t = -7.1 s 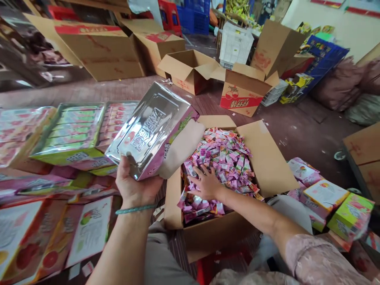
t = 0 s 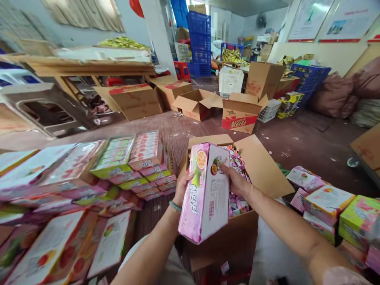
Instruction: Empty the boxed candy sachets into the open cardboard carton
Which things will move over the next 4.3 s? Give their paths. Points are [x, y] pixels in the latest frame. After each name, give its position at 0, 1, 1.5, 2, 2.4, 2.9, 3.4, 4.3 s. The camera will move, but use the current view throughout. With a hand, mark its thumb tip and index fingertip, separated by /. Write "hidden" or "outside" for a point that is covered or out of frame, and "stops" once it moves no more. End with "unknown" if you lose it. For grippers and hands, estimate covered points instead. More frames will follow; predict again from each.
purple candy display box: [205, 190] [207, 181] [215, 173] [208, 158] [215, 151] [218, 151] [223, 148] [186, 133]
right hand: [219, 164]/[212, 168] [222, 154]/[220, 162] [240, 151]/[243, 160] [222, 170]/[226, 155] [232, 153]/[234, 144] [242, 147]/[236, 143] [248, 143]/[240, 141] [209, 177]/[207, 162]

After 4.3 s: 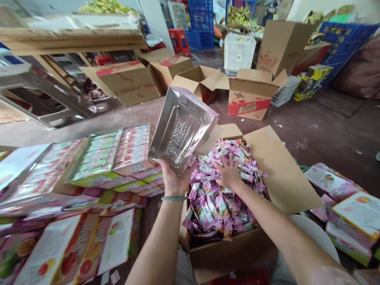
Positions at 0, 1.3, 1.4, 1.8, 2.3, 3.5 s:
purple candy display box: [183, 131] [93, 124] [85, 127] [90, 127] [102, 130] [125, 128]
left hand: [156, 154]/[177, 148] [99, 168]/[126, 156] [92, 170]/[120, 158] [85, 172]/[119, 159] [95, 169]/[126, 162] [120, 163]/[140, 156]
right hand: [215, 180]/[212, 162] [229, 155]/[226, 145] [220, 151]/[217, 142] [187, 168]/[186, 161] [204, 142]/[209, 135] [220, 152]/[229, 145]

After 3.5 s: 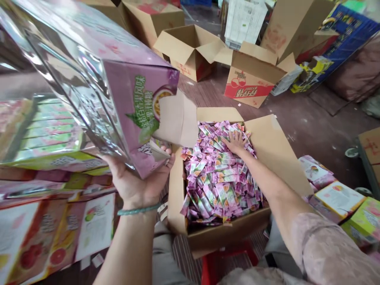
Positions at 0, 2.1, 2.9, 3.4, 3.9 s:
green and pink candy display box: [95, 227] [95, 227] [100, 222] [104, 225] [51, 257]
left hand: [102, 143]/[131, 135] [136, 206]/[139, 202] [117, 227]/[85, 251] [110, 228]/[108, 235] outside/[66, 254]

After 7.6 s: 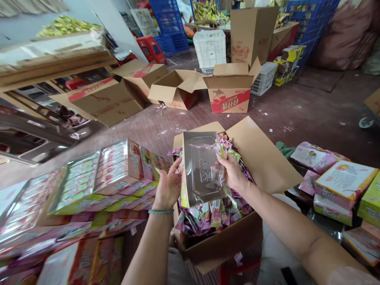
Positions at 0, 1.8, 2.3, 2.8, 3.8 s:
green and pink candy display box: [202, 168] hidden [217, 190] outside hidden
right hand: [214, 156]/[219, 158] [210, 189]/[217, 174] [225, 230]/[255, 181] outside [221, 202]/[225, 191]

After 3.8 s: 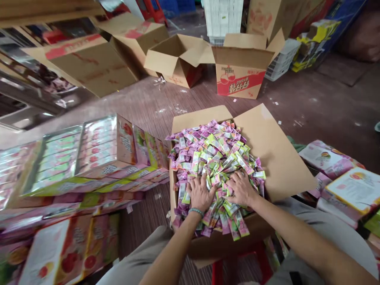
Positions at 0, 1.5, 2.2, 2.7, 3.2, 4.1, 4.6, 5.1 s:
open cardboard carton of candy sachets: [218, 182] [221, 202] [216, 169] [218, 173] [220, 173] [222, 174] [219, 169] [220, 171]
left hand: [214, 183]/[205, 173] [174, 236]/[180, 231] [194, 214]/[175, 201] [210, 190]/[200, 177] [211, 194]/[202, 181] [211, 192]/[203, 180] [212, 194]/[204, 182] [212, 195]/[202, 183]
right hand: [223, 195]/[227, 184] [303, 223]/[296, 228] [236, 167]/[249, 151] [233, 162]/[234, 152] [159, 137]/[164, 128] [190, 147]/[194, 134] [201, 106]/[206, 110] [230, 94]/[225, 109]

